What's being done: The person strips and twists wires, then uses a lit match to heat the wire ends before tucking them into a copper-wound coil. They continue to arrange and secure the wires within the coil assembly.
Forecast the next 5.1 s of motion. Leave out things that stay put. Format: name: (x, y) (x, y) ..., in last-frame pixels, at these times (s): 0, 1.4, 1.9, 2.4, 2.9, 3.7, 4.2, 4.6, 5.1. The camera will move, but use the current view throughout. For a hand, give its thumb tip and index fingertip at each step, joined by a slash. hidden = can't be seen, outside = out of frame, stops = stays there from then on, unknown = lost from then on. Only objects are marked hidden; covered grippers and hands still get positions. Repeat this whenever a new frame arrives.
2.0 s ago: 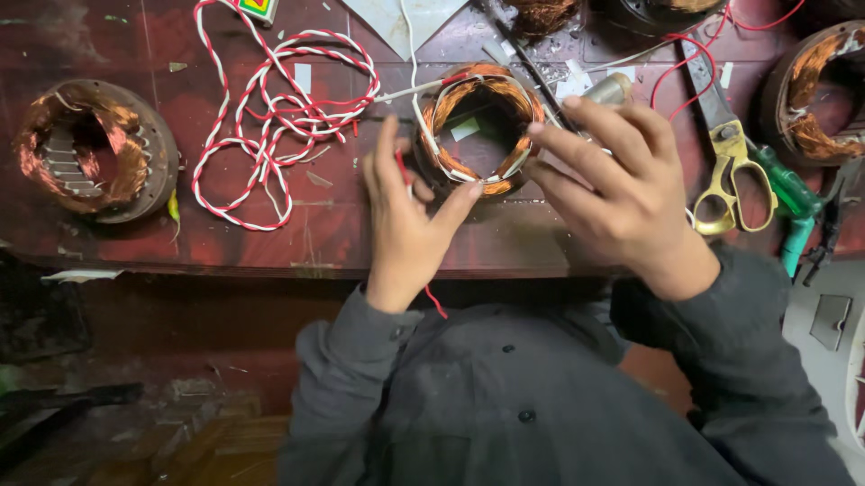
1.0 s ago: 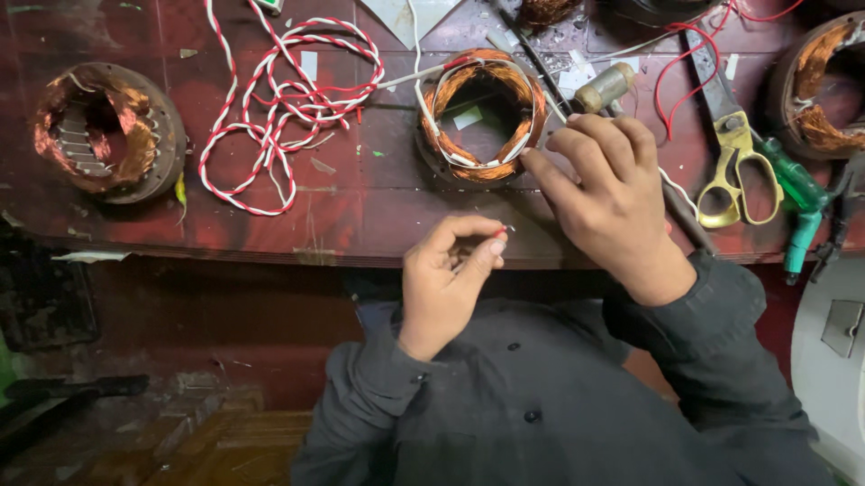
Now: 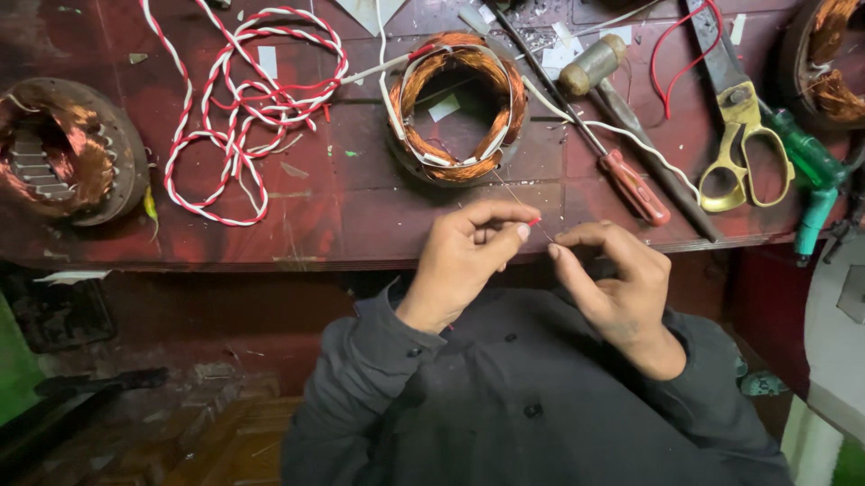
short red wire with white sleeve: (531, 221) (463, 228) (455, 227) (452, 223) (447, 222) (442, 211) (437, 212) (428, 208) (429, 209)
left hand: (525, 233)/(536, 219) (487, 222)/(490, 209) (477, 221)/(480, 208) (473, 218)/(475, 203) (473, 215)/(473, 202) (469, 206)/(467, 199) (465, 208)/(464, 198) (457, 208)/(457, 203) (457, 210)/(459, 206)
right hand: (556, 247)/(566, 239) (507, 220)/(510, 208) (494, 227)/(492, 211) (498, 237)/(498, 227) (499, 189)/(499, 178) (490, 231)/(489, 219) (475, 219)/(471, 202) stops

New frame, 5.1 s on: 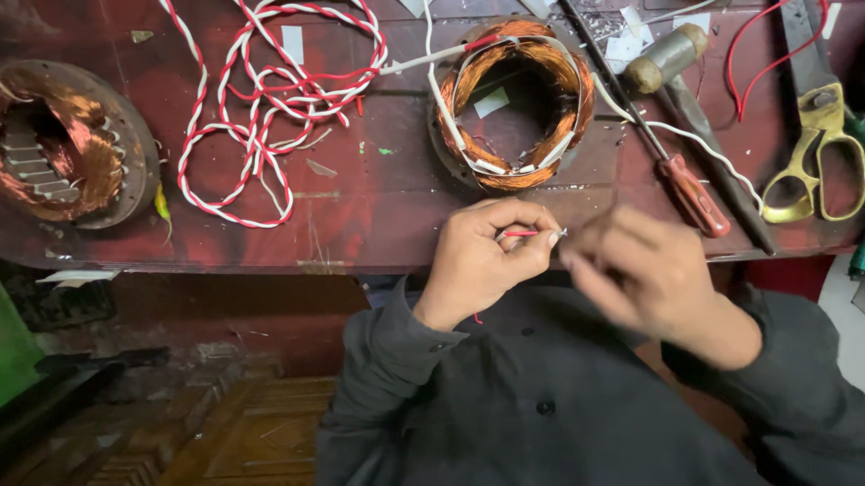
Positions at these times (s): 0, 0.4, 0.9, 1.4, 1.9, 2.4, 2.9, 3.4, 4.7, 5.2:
left hand: (548, 238)/(550, 233) (539, 238)/(541, 233) (539, 234)/(541, 228) (536, 230)/(536, 222) (537, 229)/(534, 220) (540, 231)/(538, 218) (541, 230)/(538, 219) (549, 223)/(555, 218) (557, 238)/(564, 229) (556, 236)/(563, 222)
right hand: (566, 250)/(573, 237) (555, 251)/(558, 235) (564, 234)/(568, 221) (552, 212)/(559, 199) (546, 242)/(550, 228) (566, 213)/(570, 200) (553, 239)/(558, 225) (560, 249)/(567, 238) (834, 263)/(840, 238) (709, 290)/(672, 250)

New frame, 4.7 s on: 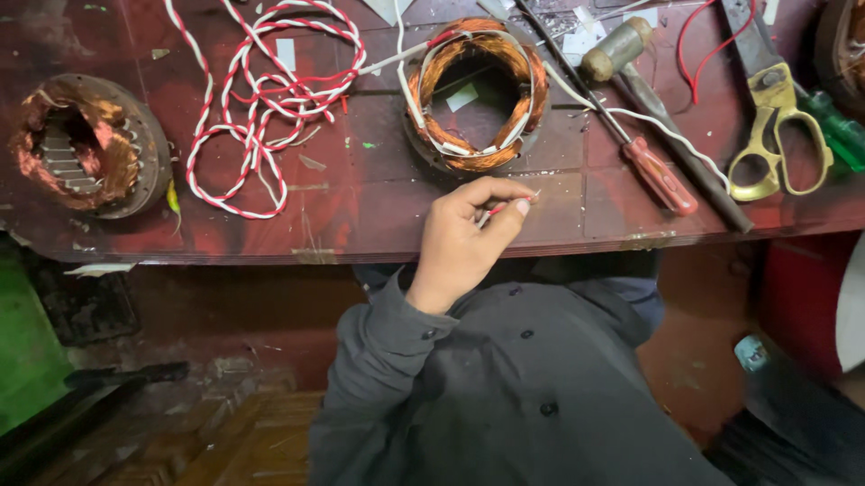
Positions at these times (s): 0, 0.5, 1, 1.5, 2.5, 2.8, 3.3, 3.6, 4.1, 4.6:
short red wire with white sleeve: (489, 215) (489, 212) (486, 211) (478, 216) (494, 239) (507, 220) (509, 211) (511, 208) (494, 215) (508, 217)
cutting pliers with teal and black handles: hidden (620, 212) (598, 207) (619, 186) (580, 204) stops
left hand: (522, 206)/(530, 199) (520, 204)/(528, 192) (513, 198)/(520, 186) (510, 199)/(521, 190) (514, 228)/(519, 212) (501, 223)/(506, 210) (503, 209)/(507, 198) (504, 206)/(510, 192) (500, 201)/(504, 185) (518, 226)/(517, 194)
right hand: (814, 238)/(819, 214) (673, 254)/(636, 218) (649, 240)/(620, 200) (669, 216)/(656, 188) (530, 227)/(542, 210) (558, 205)/(544, 210) (547, 206)/(536, 231) (532, 210)/(532, 190) (514, 192)/(532, 193) (530, 292)/(540, 282)

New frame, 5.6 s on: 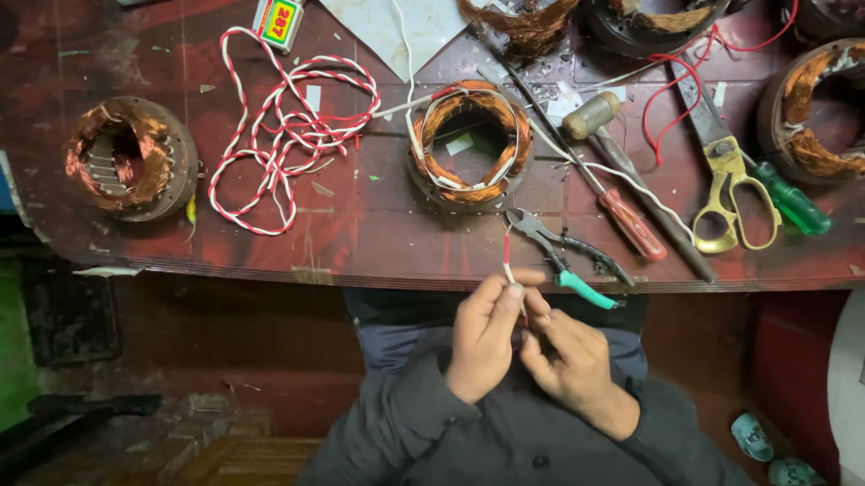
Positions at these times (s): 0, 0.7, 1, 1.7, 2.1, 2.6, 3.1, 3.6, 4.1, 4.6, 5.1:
copper-wound stator coil with white leads: (470, 144) (470, 144) (470, 144) (460, 136) (454, 142) (452, 151) stops
short red wire with white sleeve: (511, 277) (497, 229) (491, 244) (464, 250) stops
long red wire with white sleeve: (395, 109) (395, 109) (395, 109) (395, 109) (395, 109) (395, 109) (407, 84) (280, 218) (388, 274) (408, 212) (412, 202)
left hand: (514, 290)/(539, 283) (497, 234)/(516, 214) (516, 268)/(495, 218) (474, 202)/(471, 146) (440, 200)/(444, 160) (405, 209)/(415, 157) (421, 76)/(423, 54) (287, 151)/(261, 136) (491, 236)/(492, 203) (507, 228)/(520, 192) (439, 244)/(455, 223)
right hand: (527, 332)/(531, 318) (518, 328)/(521, 308) (619, 275)/(632, 264) (644, 185)/(655, 178) (650, 155)/(664, 138) (624, 154)/(633, 148) (543, 228)/(552, 211) (538, 199)/(528, 162) (560, 211)/(556, 196) (593, 252)/(594, 242) (586, 273)/(590, 267)

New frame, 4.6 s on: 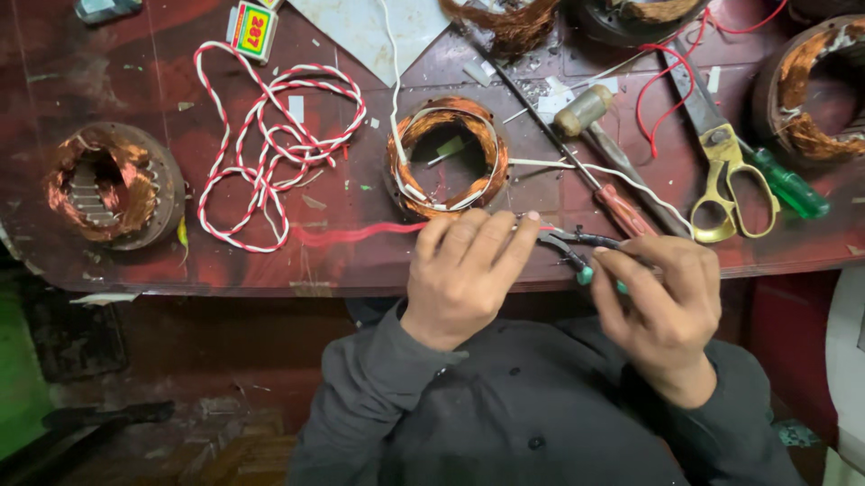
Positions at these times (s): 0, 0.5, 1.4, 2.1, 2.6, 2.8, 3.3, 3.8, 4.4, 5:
yellow-green 287 matchbox: (253, 31) (253, 31) outside (516, 310) (546, 290) (550, 293) (549, 286) (542, 294) (543, 306) (548, 310)
wooden matchstick: hidden hidden hidden hidden hidden hidden (605, 329) (597, 318) (575, 314) (605, 284)
left hand: (516, 245)/(528, 210) (446, 260)/(463, 240) (214, 23)/outside (512, 312)/(498, 292) (537, 309)/(520, 295) (536, 309)/(519, 296) (531, 303)/(508, 266) (537, 326)/(550, 272) (536, 335)/(544, 284) (544, 343)/(547, 298)
right hand: (602, 260)/(603, 251) (596, 280)/(600, 275) (576, 311)/(582, 302) (528, 325)/(542, 306) (576, 301)/(584, 291) (568, 311)/(576, 301) (613, 339)/(628, 334) (603, 337)/(608, 299) (590, 319)/(601, 306) (631, 393)/(640, 389)

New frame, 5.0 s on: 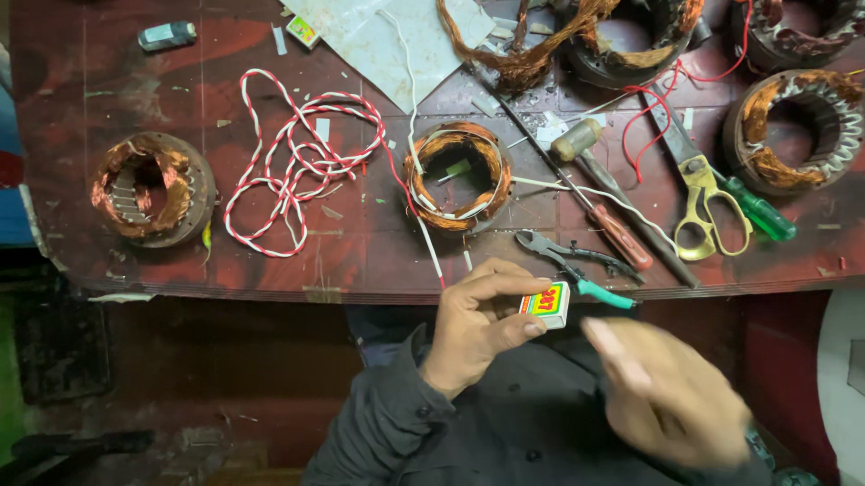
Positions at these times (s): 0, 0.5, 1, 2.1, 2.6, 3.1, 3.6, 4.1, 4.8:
yellow-green 287 matchbox: (545, 304) (492, 293) (366, 212) (372, 200) stops
wooden matchstick: (595, 277) (619, 252) (615, 221) (574, 215) (568, 217) (562, 216) stops
left hand: (542, 325)/(544, 287) (489, 318)/(483, 276) (376, 227)/(349, 207) (390, 212)/(362, 192) stops
right hand: (620, 365)/(627, 353) (651, 258)/(660, 249) (639, 215)/(634, 202) (587, 213)/(585, 200) (584, 213)/(580, 198) (578, 208)/(573, 195) (580, 201)/(582, 188) stops

